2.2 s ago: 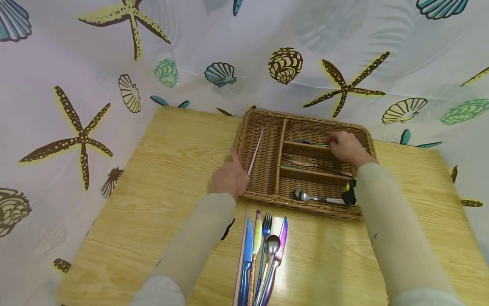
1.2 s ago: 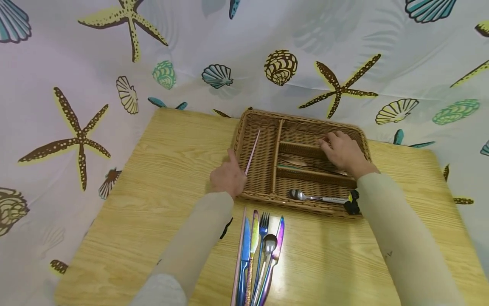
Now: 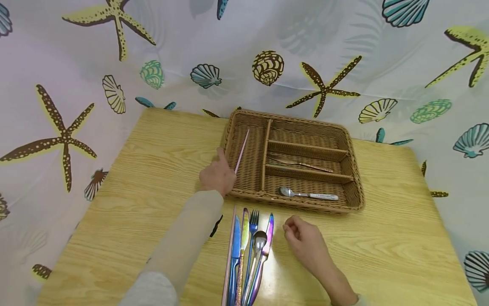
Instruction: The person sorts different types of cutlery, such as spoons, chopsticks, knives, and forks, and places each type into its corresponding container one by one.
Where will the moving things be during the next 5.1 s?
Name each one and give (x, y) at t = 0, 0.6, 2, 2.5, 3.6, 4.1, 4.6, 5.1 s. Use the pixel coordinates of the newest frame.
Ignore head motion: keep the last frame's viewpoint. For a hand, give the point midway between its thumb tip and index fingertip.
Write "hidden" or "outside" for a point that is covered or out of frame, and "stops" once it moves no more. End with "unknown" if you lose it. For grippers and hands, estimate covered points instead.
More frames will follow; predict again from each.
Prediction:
smooth iridescent purple knife: (264, 257) (264, 258) (280, 257) (285, 259) (312, 201) (315, 169) (307, 162) (301, 165)
right hand: (283, 225) (269, 254) (281, 251) (285, 251) (309, 202) (308, 167) (298, 161) (297, 163)

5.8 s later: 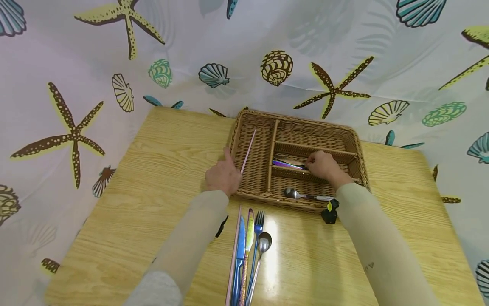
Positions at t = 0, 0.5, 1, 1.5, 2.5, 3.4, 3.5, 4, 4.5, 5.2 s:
silver spoon: (257, 268) (257, 268) (257, 268) (257, 268) (268, 268) (326, 219) (328, 215) (323, 195) (316, 194) (312, 198)
right hand: (305, 163) (311, 160) (306, 174) (293, 217) (269, 256) (308, 217) (312, 209) (311, 191) (303, 191) (304, 189)

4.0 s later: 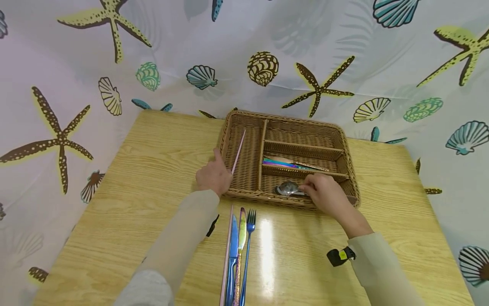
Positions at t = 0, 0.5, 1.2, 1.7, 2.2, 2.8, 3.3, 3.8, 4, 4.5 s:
silver spoon: (312, 191) (305, 191) (302, 194) stops
blue fork: (248, 254) (248, 254) (248, 254) (248, 254) (248, 254) (247, 254) (255, 255) (266, 256) (273, 255) (290, 227)
right hand: (300, 188) (293, 188) (294, 186) (287, 188) (266, 221) (249, 244) (257, 244) (268, 247) (272, 243) (287, 217)

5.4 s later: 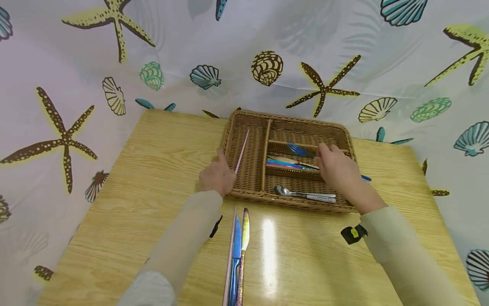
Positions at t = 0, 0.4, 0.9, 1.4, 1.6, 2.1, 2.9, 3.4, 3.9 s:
blue fork: (328, 162) (323, 144) (319, 143) (311, 142) (308, 142) (307, 144) (284, 140) stops
right hand: (316, 159) (316, 143) (313, 142) (305, 141) (305, 145) (306, 145) (304, 156) (282, 195) (252, 243)

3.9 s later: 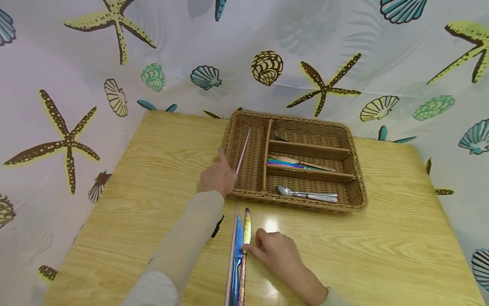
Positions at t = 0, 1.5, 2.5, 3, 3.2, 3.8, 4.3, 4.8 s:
iridescent knife with textured handle: (244, 254) (261, 254) (286, 235) (315, 190) (319, 177) (319, 165) (312, 165) (311, 167)
right hand: (253, 243) (266, 260) (282, 237) (314, 192) (317, 181) (317, 163) (311, 165) (310, 165)

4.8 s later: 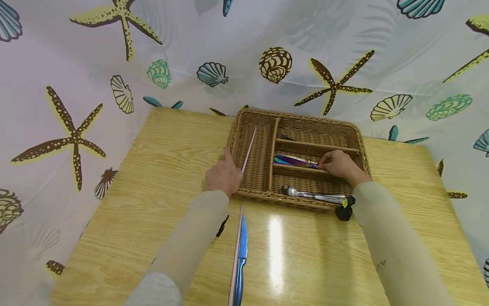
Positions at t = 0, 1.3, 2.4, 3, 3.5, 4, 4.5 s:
blue knife: (242, 259) (242, 259) (243, 260) (249, 260) (261, 262) (271, 262) (286, 252)
right hand: (317, 165) (308, 172) (246, 262) (250, 266) (266, 269) (276, 268) (289, 257)

